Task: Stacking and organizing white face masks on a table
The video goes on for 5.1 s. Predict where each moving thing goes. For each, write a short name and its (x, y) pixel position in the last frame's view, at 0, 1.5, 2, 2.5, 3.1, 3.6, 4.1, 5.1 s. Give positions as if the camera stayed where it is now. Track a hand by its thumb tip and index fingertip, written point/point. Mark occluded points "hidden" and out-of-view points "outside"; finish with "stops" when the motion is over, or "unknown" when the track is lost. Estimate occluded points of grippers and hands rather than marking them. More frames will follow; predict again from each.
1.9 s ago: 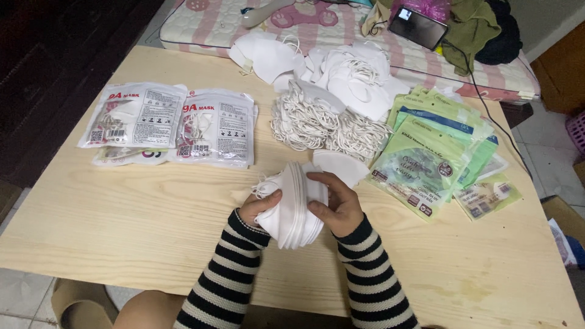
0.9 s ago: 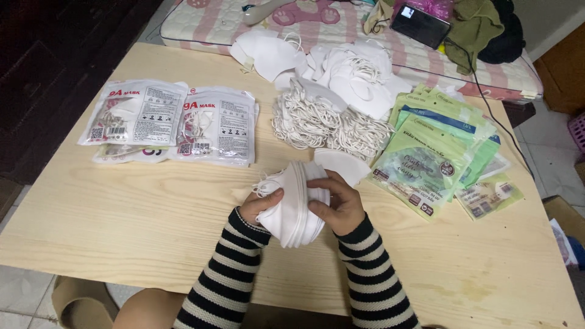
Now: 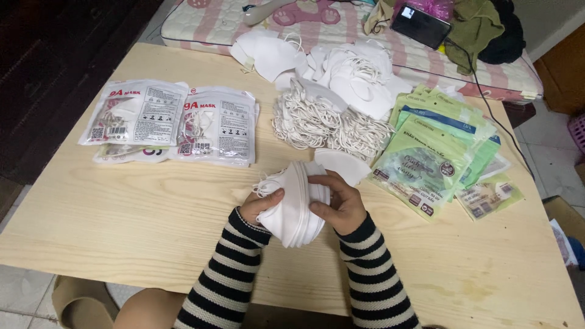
thick stack of white masks: (293, 204) (294, 202) (293, 201) (294, 202) (307, 183) (300, 191) (291, 176) (278, 169)
left hand: (287, 185)/(295, 180) (288, 185)/(294, 183) (289, 184)/(296, 183) (289, 183)/(296, 185) (265, 170)/(286, 160) (294, 207)/(292, 182) (289, 191)/(285, 176) (280, 181)/(278, 180)
right hand: (311, 203)/(312, 179) (315, 194)/(311, 177) (313, 196)/(313, 173) (309, 199)/(311, 174) (330, 180)/(346, 155) (308, 200)/(314, 176) (392, 176)/(398, 163) (429, 188)/(476, 181)

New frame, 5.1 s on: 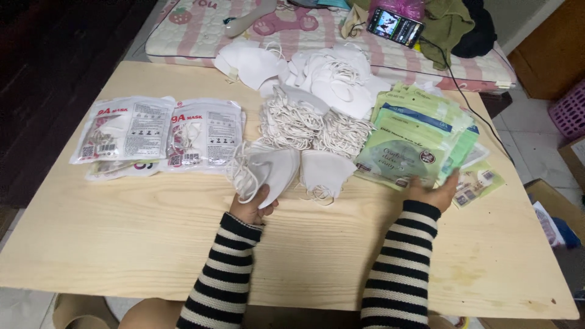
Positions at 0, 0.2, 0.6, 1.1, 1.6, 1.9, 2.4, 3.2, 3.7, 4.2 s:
thick stack of white masks: (268, 173) (269, 177) (253, 198) (232, 209) (323, 220) (362, 202) (308, 210) (294, 230) (301, 225) (310, 220)
light green mask pouch: (405, 154) (404, 154) (405, 190) (293, 207) (274, 200) (282, 201) (256, 227) (228, 236) (217, 242) (233, 238)
left hand: (270, 184)/(269, 183) (271, 186)/(269, 186) (257, 211)/(256, 211) (231, 235)/(224, 218) (314, 257)/(300, 213) (315, 245)/(307, 213) (293, 231)/(288, 230) (278, 240)/(275, 245) (276, 246)/(269, 248) (273, 219)/(284, 215)
right hand: (415, 180)/(457, 169) (420, 174)/(454, 177) (373, 191)/(373, 194) (252, 247)/(244, 241) (337, 224)/(349, 202) (374, 212)/(372, 189) (315, 219)/(324, 205) (285, 244)/(291, 228) (301, 232)/(299, 216) (313, 231)/(314, 215)

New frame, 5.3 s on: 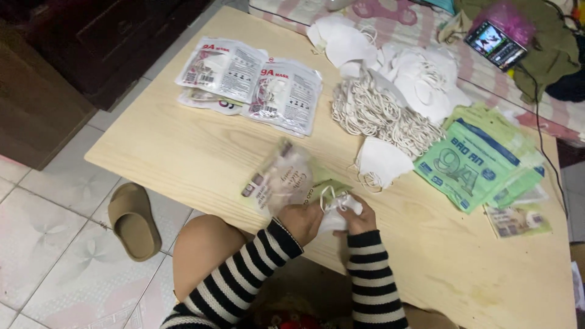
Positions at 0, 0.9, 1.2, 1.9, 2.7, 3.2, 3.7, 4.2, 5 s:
thick stack of white masks: (335, 210) (321, 205) (318, 202) (284, 193) (298, 215) (280, 80) (276, 92) stops
light green mask pouch: (292, 183) (280, 198) (280, 194) (280, 189) (307, 214) (282, 76) (279, 88) stops
white folded face mask: (383, 162) (383, 162) (383, 162) (383, 162) (383, 162) (383, 162) (378, 160) (350, 176) (330, 183)
left hand: (324, 211)/(318, 215) (330, 221)/(330, 213) (326, 220)/(325, 207) (323, 217)/(330, 194) (305, 197)/(291, 184) (281, 112)/(300, 95) (326, 179)/(325, 160) (329, 163)/(330, 153) (315, 166)/(320, 171)
right hand: (337, 209)/(348, 195) (323, 213)/(321, 208) (326, 203)/(319, 201) (318, 194)/(312, 206) (338, 190)/(336, 184) (386, 184)/(392, 181) (384, 172)/(402, 161) (370, 173)/(376, 168) (401, 164)/(405, 164)

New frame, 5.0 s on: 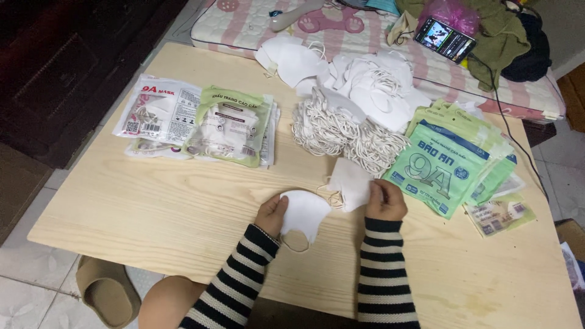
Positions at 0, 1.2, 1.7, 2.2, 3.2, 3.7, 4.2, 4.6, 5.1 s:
white folded face mask: (303, 214) (295, 220) (302, 214) (311, 214) (291, 207) (290, 209) (291, 203) stops
white folded face mask: hidden (313, 194) (305, 209) hidden hidden hidden hidden hidden hidden
small stack of white masks: hidden hidden hidden hidden (358, 215) (347, 232) stops
white folded face mask: hidden hidden hidden hidden (321, 181) (320, 179) (356, 183) (418, 219) (392, 213)
left hand: (286, 196)/(293, 199) (286, 193)/(292, 192) (287, 194)/(292, 192) (296, 198)/(300, 195) (279, 190)/(281, 185) (274, 193)/(278, 187) stops
right hand: (373, 181)/(376, 180) (338, 188)/(342, 187) (324, 196)/(326, 193) (392, 140)/(401, 125) (370, 236)/(360, 214) (323, 215)/(320, 181) (373, 188)/(372, 171) (431, 207)/(436, 187) (417, 205)/(418, 211)

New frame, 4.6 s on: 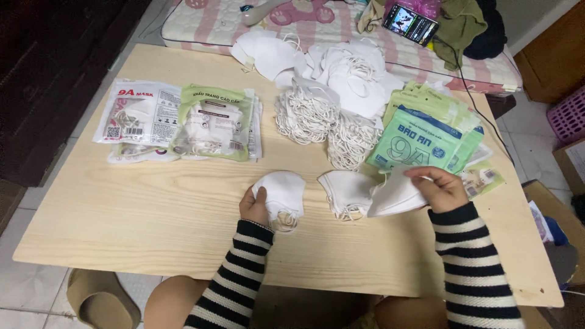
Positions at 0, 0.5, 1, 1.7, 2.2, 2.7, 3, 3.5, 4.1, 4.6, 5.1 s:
white folded face mask: (399, 194) (375, 191) (355, 188) (354, 203) (365, 190) (344, 189) (342, 189) (340, 190) (303, 194) (293, 197) (288, 196)
left hand: (261, 187)/(263, 181) (260, 186)/(263, 181) (262, 186)/(266, 181) (261, 186)/(264, 180) (262, 186)/(264, 180) (262, 187)/(264, 181) (263, 187)/(265, 182) (266, 188)/(268, 182) (271, 186)/(276, 181) (269, 189)/(271, 184) (267, 187)/(269, 182)
right hand: (409, 181)/(412, 162) (396, 181)/(398, 187) (348, 202)/(356, 199) (353, 205)/(360, 176) (367, 187)/(375, 171) (365, 181)/(364, 165) (350, 194)/(358, 169) (354, 186)/(360, 175) (324, 177)/(329, 173) (334, 190)/(345, 169) (339, 185)/(342, 175)

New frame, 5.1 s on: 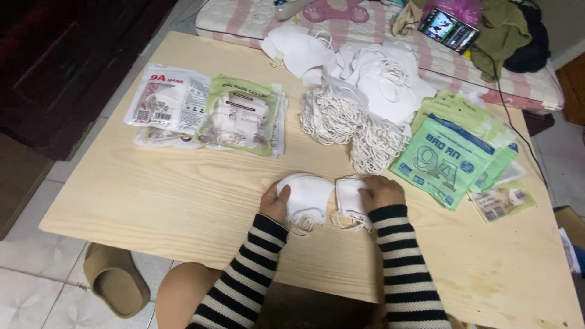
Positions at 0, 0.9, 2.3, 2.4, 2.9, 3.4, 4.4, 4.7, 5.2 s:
white folded face mask: (303, 198) (312, 211) (302, 211) (303, 214) (290, 206) (320, 212) stops
white folded face mask: (353, 196) (318, 212) hidden hidden hidden hidden hidden hidden hidden
white folded face mask: hidden hidden (366, 194) (354, 208) (294, 205) (323, 211) hidden hidden hidden
white folded face mask: hidden hidden hidden hidden hidden hidden (378, 200) (365, 199) (356, 205)
left hand: (286, 183)/(289, 178) (300, 185)/(307, 187) (294, 194)/(296, 190) (291, 194)/(296, 193) (275, 192)/(277, 188) (307, 195)/(309, 192) (302, 193)/(305, 193) stops
right hand: (359, 189)/(363, 179) (328, 195)/(330, 189) (381, 183)/(387, 179) (363, 195)/(369, 186) (352, 179)/(350, 173) (375, 194)/(387, 180) (396, 190)/(396, 184) (365, 203)/(355, 193) (356, 207)/(355, 201)

